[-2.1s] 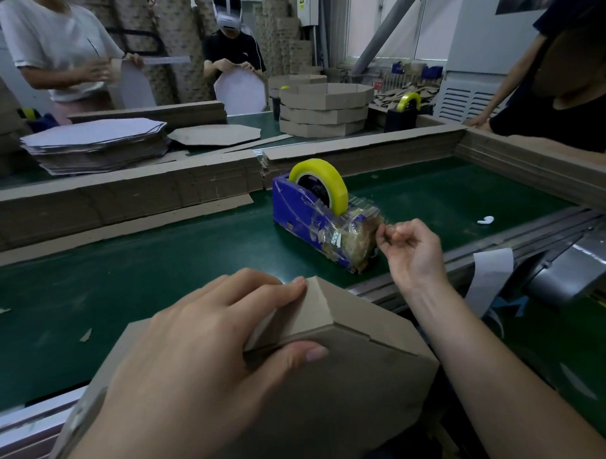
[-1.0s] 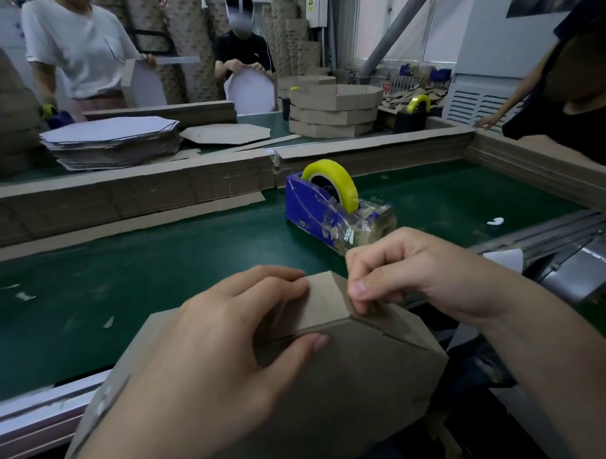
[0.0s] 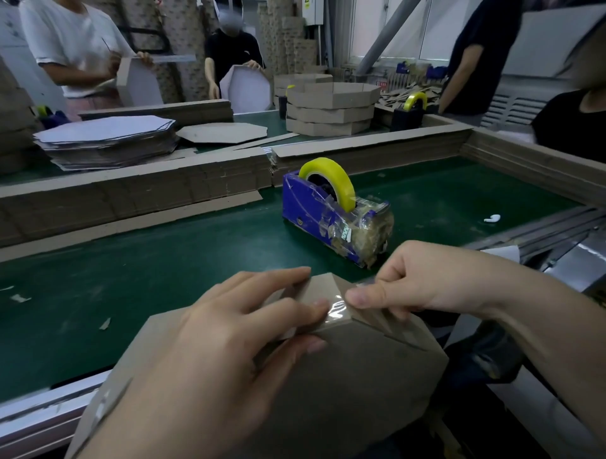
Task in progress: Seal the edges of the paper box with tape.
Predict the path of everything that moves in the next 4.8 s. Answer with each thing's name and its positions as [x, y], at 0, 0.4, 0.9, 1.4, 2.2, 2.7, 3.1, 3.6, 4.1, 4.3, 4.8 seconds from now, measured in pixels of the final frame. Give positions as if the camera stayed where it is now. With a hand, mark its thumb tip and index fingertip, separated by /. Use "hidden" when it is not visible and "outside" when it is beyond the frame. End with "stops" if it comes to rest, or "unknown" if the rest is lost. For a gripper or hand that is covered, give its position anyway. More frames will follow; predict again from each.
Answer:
octagonal cardboard box: [289, 383] [297, 376] [298, 366] [294, 368] [289, 375] [299, 377] [297, 375] [293, 381] [288, 383] [288, 385] [292, 394]
blue tape dispenser with yellow roll: [335, 213] [335, 213] [335, 213] [337, 210] [342, 217] [349, 216] [334, 212] stops
piece of clear tape: [333, 309] [324, 310] [334, 305] [333, 306] [330, 308] [338, 307] [337, 304] [324, 308] [321, 312] [324, 312] [324, 319]
piece of clear tape: hidden hidden hidden [365, 206] [373, 216] [381, 223] [388, 244] [328, 222] [312, 287] [318, 285] [318, 295]
left hand: [320, 337]/[325, 317] [323, 336]/[352, 285] [324, 329]/[343, 294] [322, 333]/[342, 297] [319, 338]/[341, 300] [326, 337]/[347, 300] [331, 339]/[345, 300] [334, 349]/[290, 320] [333, 356]/[288, 317] [329, 345]/[321, 282] [329, 355]/[319, 310]
right hand: [341, 309]/[401, 324] [379, 183]/[382, 196] [370, 203]/[371, 205] [366, 204]/[370, 206] [381, 211]/[386, 213] [395, 232]/[405, 232] [400, 249]/[406, 258] [342, 235]/[355, 244] [338, 285]/[346, 297] [337, 284]/[348, 297] [327, 289]/[364, 312]

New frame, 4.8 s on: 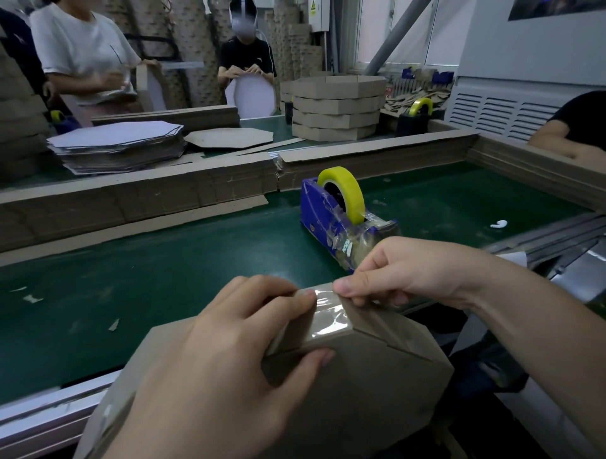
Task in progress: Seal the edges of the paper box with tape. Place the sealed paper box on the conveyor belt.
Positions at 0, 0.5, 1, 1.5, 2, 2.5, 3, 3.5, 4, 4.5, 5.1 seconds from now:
octagonal cardboard box: [298, 397] [299, 402] [269, 420] [35, 94] outside [189, 93] [227, 137] [229, 148] stops
piece of clear tape: [329, 323] [324, 326] [278, 333] hidden hidden hidden hidden hidden hidden hidden hidden
piece of clear tape: [324, 299] [309, 290] [271, 302] hidden hidden hidden hidden hidden hidden hidden hidden
left hand: [335, 359]/[325, 314] [341, 358]/[327, 302] [279, 435]/[252, 275] unknown
right hand: [332, 294]/[369, 317] [313, 291]/[287, 265] [256, 394]/[247, 284] unknown

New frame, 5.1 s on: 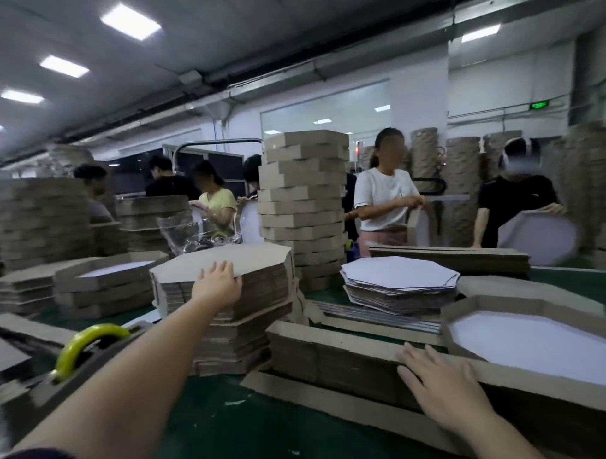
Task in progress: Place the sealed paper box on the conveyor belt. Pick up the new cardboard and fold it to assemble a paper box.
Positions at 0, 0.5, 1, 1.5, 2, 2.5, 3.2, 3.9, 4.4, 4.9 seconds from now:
octagonal cardboard sheet: [223, 260] [220, 267] [319, 275] outside outside outside hidden hidden hidden hidden
long creased cardboard strip: hidden hidden hidden hidden [447, 410] [447, 410] [420, 371] hidden hidden hidden
left hand: [239, 275]/[230, 266] [229, 283]/[236, 277] [283, 352]/[304, 323] [395, 399]/[364, 346] outside outside [440, 378]/[439, 367] outside unknown
right hand: [398, 360]/[395, 342] [400, 365]/[395, 344] [448, 281]/[401, 292] unknown

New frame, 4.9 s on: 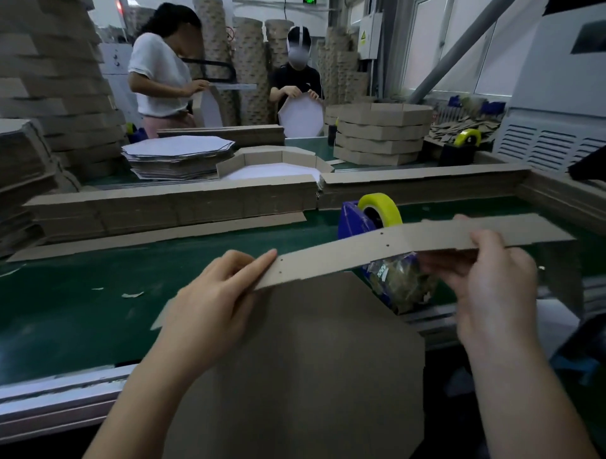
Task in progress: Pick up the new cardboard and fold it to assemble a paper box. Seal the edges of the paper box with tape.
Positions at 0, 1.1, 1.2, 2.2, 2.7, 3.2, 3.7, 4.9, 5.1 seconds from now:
octagonal cardboard sheet: [298, 379] [309, 373] [308, 371] [362, 440] [324, 420] [315, 402] [315, 400] [335, 403] [331, 408]
long creased cardboard strip: [388, 242] [366, 238] [364, 220] hidden [390, 301] [338, 291] [333, 294] [373, 305] [370, 307]
left hand: [254, 284]/[274, 247] [274, 279]/[233, 233] [275, 286]/[253, 261] [285, 327]/[270, 325] [275, 336]/[251, 338] [274, 338]/[219, 313] [280, 339]/[232, 299] [327, 318]/[345, 294] [325, 317]/[344, 293]
right hand: [474, 228]/[452, 226] [315, 250]/[320, 201] [313, 237]/[321, 191] [459, 225]/[462, 170] [404, 291]/[382, 261] [376, 294]/[356, 272] [372, 298]/[352, 273] [425, 231]/[418, 243] [414, 244]/[409, 255]

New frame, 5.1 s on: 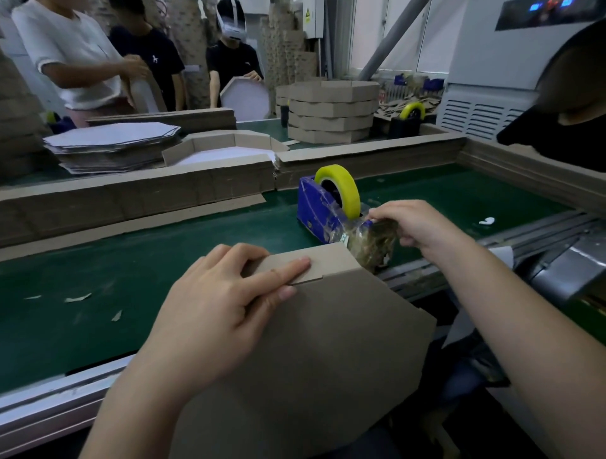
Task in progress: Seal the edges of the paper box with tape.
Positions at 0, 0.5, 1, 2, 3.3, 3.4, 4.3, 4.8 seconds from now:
octagonal cardboard sheet: [298, 364] [298, 367] [300, 360] [305, 359] [288, 367] [287, 366] [295, 371] [291, 384]
long creased cardboard strip: [327, 260] [329, 260] [333, 256] [334, 259] [335, 261] [335, 261] [332, 263] [321, 275]
piece of clear tape: hidden [371, 204] [381, 208] [398, 237] [297, 292] [295, 291] [300, 280] hidden
left hand: [287, 283]/[305, 259] [289, 282]/[307, 259] [293, 277]/[309, 256] [298, 279]/[303, 271] [286, 290]/[304, 274] [284, 289]/[299, 275] [302, 291]/[291, 284] [347, 306]/[323, 261]
right hand: [369, 210]/[366, 221] [375, 208]/[377, 211] [393, 218]/[404, 224] [406, 234]/[409, 243] [307, 286]/[290, 316] [288, 293]/[286, 314] [325, 314]/[313, 346] [341, 270]/[317, 249]

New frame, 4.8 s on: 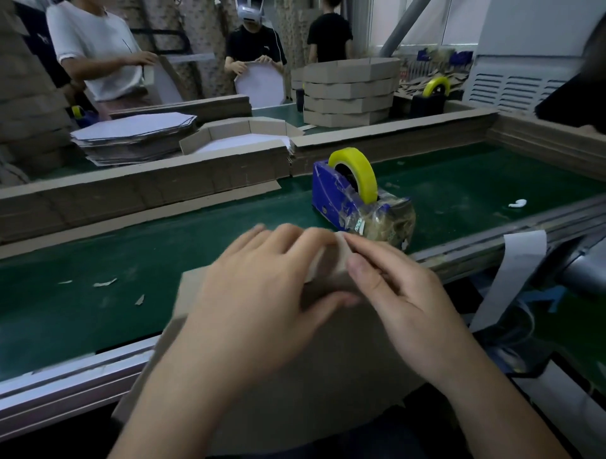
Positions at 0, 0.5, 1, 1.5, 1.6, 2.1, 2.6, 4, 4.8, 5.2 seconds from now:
octagonal cardboard sheet: [303, 369] [303, 372] [330, 371] [313, 376] [316, 369] [303, 359] [308, 357] [316, 357] [310, 368] [307, 369]
long creased cardboard strip: [333, 260] [342, 262] [320, 269] [345, 267] [349, 262] [340, 261] stops
piece of clear tape: hidden hidden hidden hidden hidden hidden [384, 188] [409, 222] [321, 282] [322, 288]
left hand: [360, 292]/[336, 246] [318, 312]/[310, 252] [273, 332]/[261, 272] [319, 304]/[326, 265] [324, 299]/[329, 263] [307, 285]/[316, 260] [310, 285]/[322, 261] [319, 280]/[328, 257] [313, 286]/[316, 283] [307, 291]/[309, 284]
right hand: [354, 256]/[330, 235] [381, 258]/[368, 260] [363, 258]/[338, 239] [315, 273]/[299, 244] [321, 266]/[307, 239] [376, 196]/[365, 202] [387, 185]/[385, 192] [419, 226]/[431, 236] [312, 292]/[316, 295] [334, 286]/[321, 306]

